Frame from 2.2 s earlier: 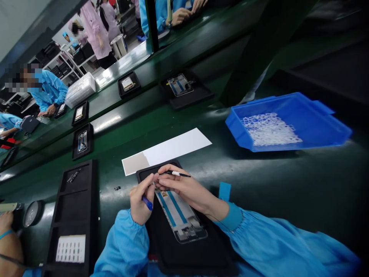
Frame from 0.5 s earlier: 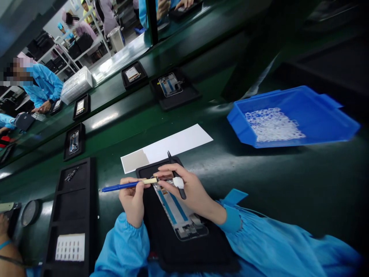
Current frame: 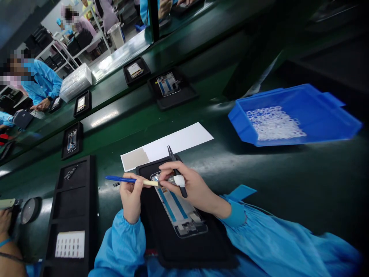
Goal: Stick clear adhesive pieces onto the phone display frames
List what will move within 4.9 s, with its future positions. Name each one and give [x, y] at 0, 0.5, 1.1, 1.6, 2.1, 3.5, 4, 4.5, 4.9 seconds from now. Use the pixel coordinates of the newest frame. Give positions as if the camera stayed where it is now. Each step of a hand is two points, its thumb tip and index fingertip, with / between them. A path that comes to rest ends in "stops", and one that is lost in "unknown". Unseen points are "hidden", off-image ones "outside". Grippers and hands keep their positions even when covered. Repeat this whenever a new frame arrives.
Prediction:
blue pen tool with cream tip: [131, 181] [129, 184] [131, 187] [137, 183] [152, 182] [148, 170] [172, 197] [176, 197] [175, 197]
black tweezers with white wrap: [178, 175] [176, 176] [297, 127] [180, 166] [184, 176] stops
left hand: [140, 176]/[138, 180] [140, 177]/[137, 182] [147, 178]/[141, 182] [152, 178]/[148, 180] [167, 178]/[164, 179] [160, 170]/[156, 172] [159, 189]/[166, 181] stops
right hand: [162, 180]/[158, 169] [163, 182]/[158, 170] [279, 124]/[270, 117] [187, 171]/[167, 167] [187, 178]/[169, 173] [188, 180]/[170, 174] [183, 179]/[170, 174] stops

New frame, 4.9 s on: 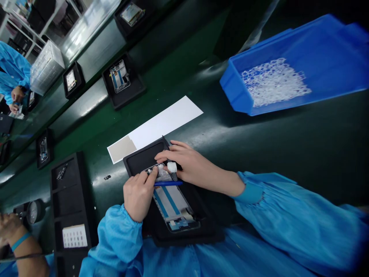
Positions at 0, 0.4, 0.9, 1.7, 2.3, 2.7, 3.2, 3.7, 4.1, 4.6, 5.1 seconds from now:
blue pen tool with cream tip: [164, 184] [122, 216] [135, 192] [162, 187] [167, 186] [142, 162] [143, 158] [140, 158] [143, 158] [150, 157] [156, 158]
black tweezers with white wrap: [171, 163] [170, 163] [170, 163] [171, 163] [178, 158] [159, 128] [139, 129] [151, 123] [178, 156] stops
left hand: [149, 178]/[155, 168] [134, 195]/[142, 188] [142, 178]/[147, 177] [152, 177]/[156, 170] [152, 175]/[157, 169] [137, 160]/[136, 150] [138, 160]/[137, 147] [135, 160]/[136, 148] [147, 162]/[149, 165] [152, 164]/[153, 169] [153, 165]/[154, 166]
right hand: [171, 164]/[156, 163] [172, 165]/[156, 163] [173, 164]/[157, 162] [171, 164]/[156, 163] [169, 154]/[157, 151] [144, 131]/[147, 132] [132, 134]/[136, 134] [137, 125]/[145, 128] [159, 160]/[169, 163] stops

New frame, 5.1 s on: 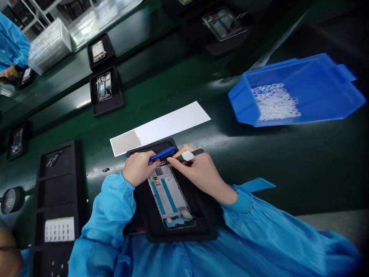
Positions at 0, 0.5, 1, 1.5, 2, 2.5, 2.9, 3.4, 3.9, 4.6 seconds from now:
blue pen tool with cream tip: [160, 155] [160, 155] [145, 229] [44, 166] [72, 117] [74, 113] [126, 234] [105, 171] [92, 176] [138, 191]
black tweezers with white wrap: [185, 156] [182, 160] [200, 157] [206, 144] [189, 143] [187, 136] [203, 133] [178, 145] [178, 147] [173, 164]
black tray with phone display frame: [171, 194] [171, 194] [171, 197] [73, 132] [39, 118] [6, 127] stops
black tray with phone display frame: [106, 91] [106, 91] [106, 91] [106, 91] [106, 91] [103, 91] [180, 205] stops
left hand: [157, 162]/[156, 163] [157, 162]/[156, 162] [148, 224]/[137, 198] [63, 157]/[60, 153] [75, 119]/[72, 121] [91, 116]/[90, 120] [145, 228]/[135, 223] [105, 172]/[103, 166] [102, 174]/[101, 169] [143, 180]/[145, 169]
right hand: [169, 157]/[175, 163] [167, 160]/[174, 165] [184, 152]/[180, 153] [192, 135]/[179, 130] [178, 137]/[167, 131] [180, 129]/[168, 123] [188, 129]/[187, 116] [168, 147]/[163, 134] [167, 148]/[163, 135] [152, 168]/[149, 158]

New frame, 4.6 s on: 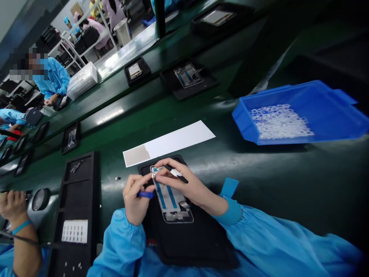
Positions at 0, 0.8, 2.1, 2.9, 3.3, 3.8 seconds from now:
blue pen tool with cream tip: [145, 195] [126, 200] [129, 184] [127, 190] [119, 188] [135, 180]
black tweezers with white wrap: [175, 174] [177, 181] [178, 179] [176, 179] [312, 122] [189, 161]
left hand: [148, 185]/[151, 177] [129, 189]/[143, 196] [138, 182]/[137, 182] [138, 185]/[136, 186] [132, 182]/[130, 183] [148, 176]/[147, 176]
right hand: [157, 175]/[155, 168] [158, 182]/[155, 169] [159, 185]/[156, 171] [162, 185]/[157, 173] [268, 120]/[272, 105] [188, 159]/[179, 156]

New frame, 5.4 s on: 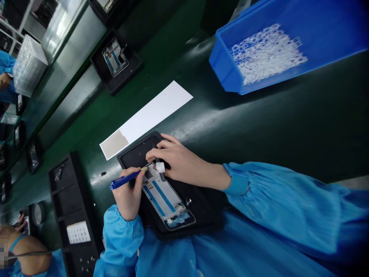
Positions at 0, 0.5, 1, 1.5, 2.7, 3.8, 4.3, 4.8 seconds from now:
blue pen tool with cream tip: [128, 178] [131, 177] [134, 187] [158, 183] [139, 153] [139, 161] [145, 160] [148, 159]
black tweezers with white wrap: [160, 165] [160, 166] [160, 165] [172, 137] [131, 125] [165, 158] [164, 159] [164, 161]
left hand: [141, 170]/[140, 170] [144, 170]/[143, 170] [127, 181]/[133, 176] [143, 178]/[147, 170] [135, 153]/[131, 143] [143, 166]/[145, 168] stops
right hand: [162, 163]/[148, 163] [160, 163]/[148, 164] [156, 160]/[147, 162] [159, 136]/[152, 137] [123, 129]/[129, 129] [150, 161]/[158, 166] stops

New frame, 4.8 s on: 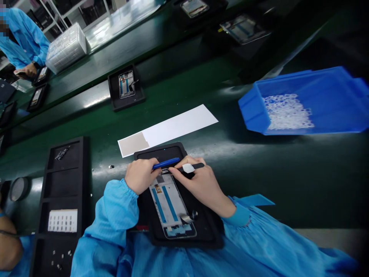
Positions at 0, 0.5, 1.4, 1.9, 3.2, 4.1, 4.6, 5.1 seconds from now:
blue pen tool with cream tip: [163, 164] [161, 162] [98, 126] [71, 111] [125, 219] [103, 171] [112, 174] [116, 197]
black tweezers with white wrap: [186, 168] [183, 171] [227, 144] [192, 147] [193, 153] [170, 156] [169, 169] [173, 167]
black tray with phone display frame: [176, 200] [176, 200] [99, 133] [69, 107] [58, 117] stops
right hand: [171, 166]/[176, 172] [169, 168]/[176, 175] [211, 136]/[198, 128] [185, 140]/[173, 133] [179, 152]/[175, 142] [175, 161]/[158, 158] [155, 174]/[149, 163] [157, 171]/[156, 163]

